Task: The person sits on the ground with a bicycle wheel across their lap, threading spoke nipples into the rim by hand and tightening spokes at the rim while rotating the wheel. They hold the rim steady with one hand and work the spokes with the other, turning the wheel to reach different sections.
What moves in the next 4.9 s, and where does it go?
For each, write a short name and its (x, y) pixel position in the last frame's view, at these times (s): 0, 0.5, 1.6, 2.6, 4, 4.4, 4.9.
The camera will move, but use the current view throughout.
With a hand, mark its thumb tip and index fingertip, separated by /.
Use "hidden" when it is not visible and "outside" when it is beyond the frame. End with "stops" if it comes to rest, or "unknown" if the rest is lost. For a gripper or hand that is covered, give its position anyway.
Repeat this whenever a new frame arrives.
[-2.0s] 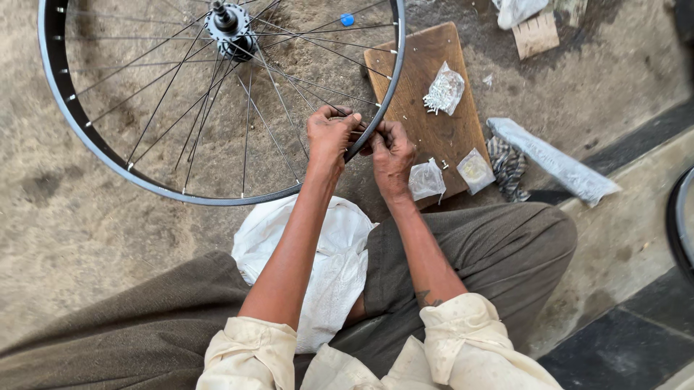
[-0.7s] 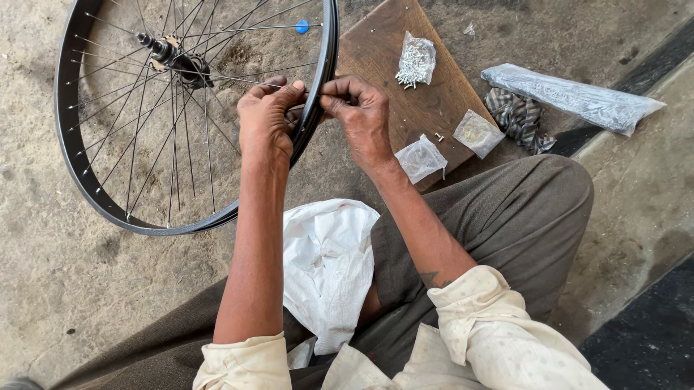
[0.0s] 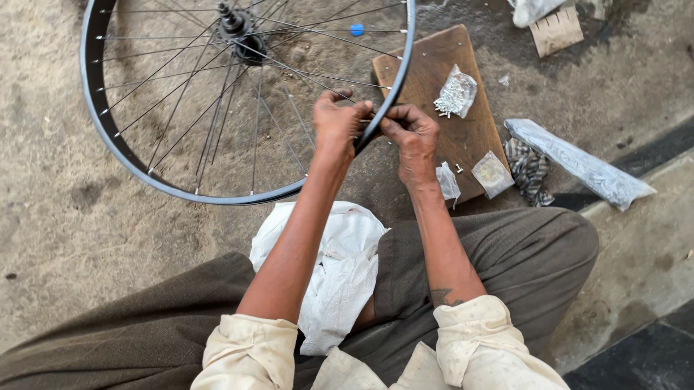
black spoked bicycle wheel: (247, 41) (253, 43) (264, 40) (265, 46) (252, 50) stops
left hand: (371, 98)/(351, 87) (380, 99)/(362, 88) (375, 98)/(363, 97) (403, 108)/(394, 113) (392, 108)/(384, 116) (390, 108)/(381, 115) (388, 103)/(383, 110)
right hand: (383, 117)/(383, 114) (393, 118)/(395, 116) (398, 113)/(405, 111) (392, 118)/(398, 115) (383, 126)/(387, 120) (384, 128)/(385, 119) (385, 126)/(387, 114)

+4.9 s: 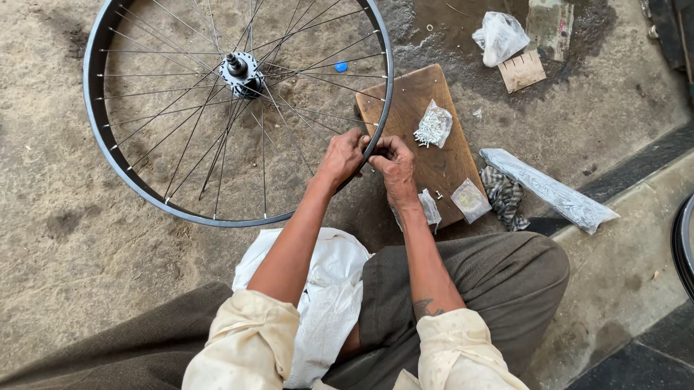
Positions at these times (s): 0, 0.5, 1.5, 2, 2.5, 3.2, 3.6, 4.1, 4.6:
black spoked bicycle wheel: (240, 78) (241, 78) (244, 77) (238, 74) (242, 70) (247, 50) (246, 50) (251, 57) (257, 60)
small silver spoke nipple: (438, 193) (438, 193) (438, 193) hidden hidden (378, 135) hidden hidden hidden
left hand: (371, 132)/(366, 138) (376, 129)/(371, 137) (331, 149)/(325, 156) (349, 152)/(346, 161) (350, 135)/(348, 145) (351, 98)/(347, 108) (351, 107)/(342, 113) (369, 112)/(362, 121) (378, 114)/(375, 122)
right hand: (369, 154)/(370, 142) (372, 155)/(371, 142) (376, 153)/(375, 139) (380, 146)/(382, 137) (440, 179)/(442, 175) (382, 139)/(386, 134) (365, 140)/(367, 136) (375, 143)/(378, 141) (386, 141)/(387, 141)

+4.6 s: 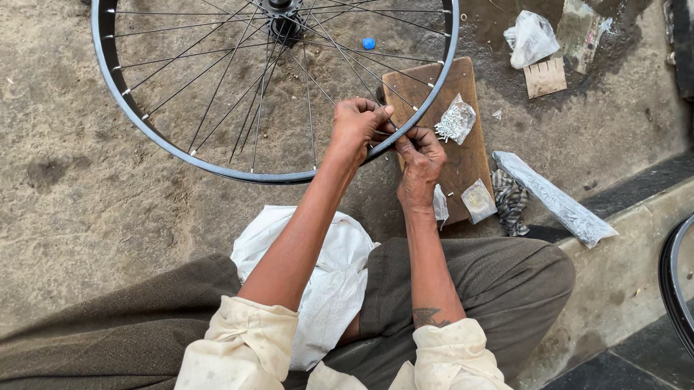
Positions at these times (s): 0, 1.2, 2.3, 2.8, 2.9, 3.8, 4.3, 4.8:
black spoked bicycle wheel: (278, 24) (287, 19) (292, 37) (290, 37) (290, 36) (283, 40) stops
left hand: (396, 101)/(391, 109) (388, 101)/(382, 88) (405, 126)/(401, 129) (401, 129)/(398, 134) (400, 128)/(393, 137) (401, 129)/(392, 137) (394, 137)/(389, 141) (397, 131)/(390, 140)
right hand: (401, 130)/(401, 130) (401, 133)/(405, 131) (400, 136)/(406, 134) (397, 137)/(403, 135) (398, 137)/(402, 135) (395, 139)/(399, 137) (391, 144)/(395, 143) (391, 145)/(398, 141)

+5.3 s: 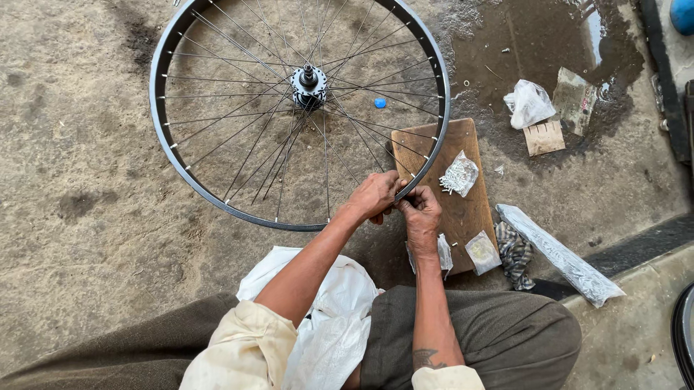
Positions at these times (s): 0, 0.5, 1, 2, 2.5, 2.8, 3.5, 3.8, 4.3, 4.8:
black spoked bicycle wheel: (303, 92) (303, 91) (298, 87) (267, 91) (278, 90) (274, 92) (268, 95) (263, 93) stops
left hand: (402, 181)/(395, 191) (400, 181)/(394, 187) (397, 178)/(391, 188) (316, 222)/(313, 218) (118, 58)/(98, 67) (93, 69)/(116, 110) (85, 99)/(117, 144) (92, 108)/(117, 150) (108, 116)/(107, 122) (258, 130)/(256, 119)
right hand: (397, 194)/(403, 190) (397, 198)/(402, 192) (398, 200)/(402, 191) (409, 171)/(408, 167) (418, 87)/(426, 91) (424, 78)/(421, 86) (417, 65)/(413, 71) (406, 61)/(405, 71) (358, 95)/(351, 95) (276, 107)/(276, 96)

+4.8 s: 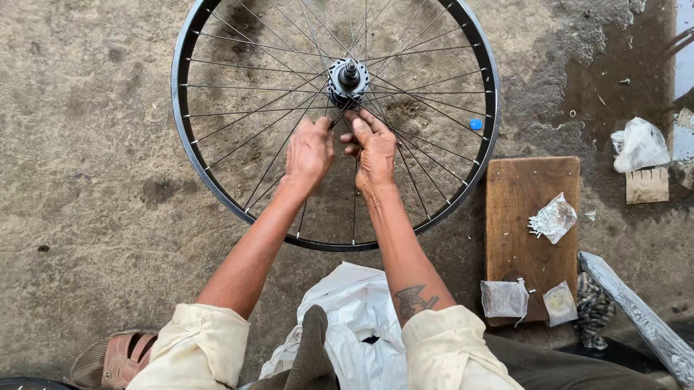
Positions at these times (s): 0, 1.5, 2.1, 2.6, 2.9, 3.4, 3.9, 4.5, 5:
left hand: (329, 129)/(329, 117) (316, 152)/(312, 154) (306, 158)/(302, 146) (281, 155)/(278, 148) (278, 152)/(272, 151) (234, 137)/(230, 125) (305, 58)/(318, 49) (345, 182)/(345, 180) (332, 214)/(345, 200)
right hand: (355, 110)/(355, 96) (332, 221)/(338, 210) (329, 220)/(335, 206) (358, 230)/(358, 216) (368, 233)/(370, 216) (365, 231)/(366, 215) (366, 233)/(368, 214) (349, 227)/(349, 223) (365, 222)/(356, 209)

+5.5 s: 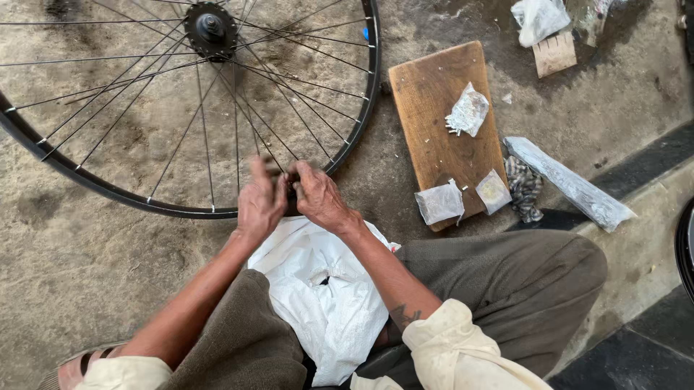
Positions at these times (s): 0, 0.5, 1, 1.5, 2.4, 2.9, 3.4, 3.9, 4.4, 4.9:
black spoked bicycle wheel: (190, 35) (192, 34) (191, 34) (185, 27) outside (202, 7) (204, 12) (214, 31) (216, 30) (212, 53)
left hand: (282, 175)/(268, 155) (296, 159)/(289, 157) (309, 162)/(303, 155) (310, 154)/(304, 148) (290, 64)/(282, 62) (310, 93)/(295, 83) (340, 109)/(324, 95) (350, 116)/(335, 104) (342, 124)/(335, 121) (332, 134)/(332, 120)
right hand: (298, 181)/(289, 166) (457, 175)/(469, 165) (467, 176)/(469, 173) (466, 161)/(467, 149) (352, 120)/(352, 110) (330, 118)/(333, 114) (346, 130)/(350, 128) (358, 137)/(360, 134) (360, 137)/(364, 134) (348, 145)/(346, 143)

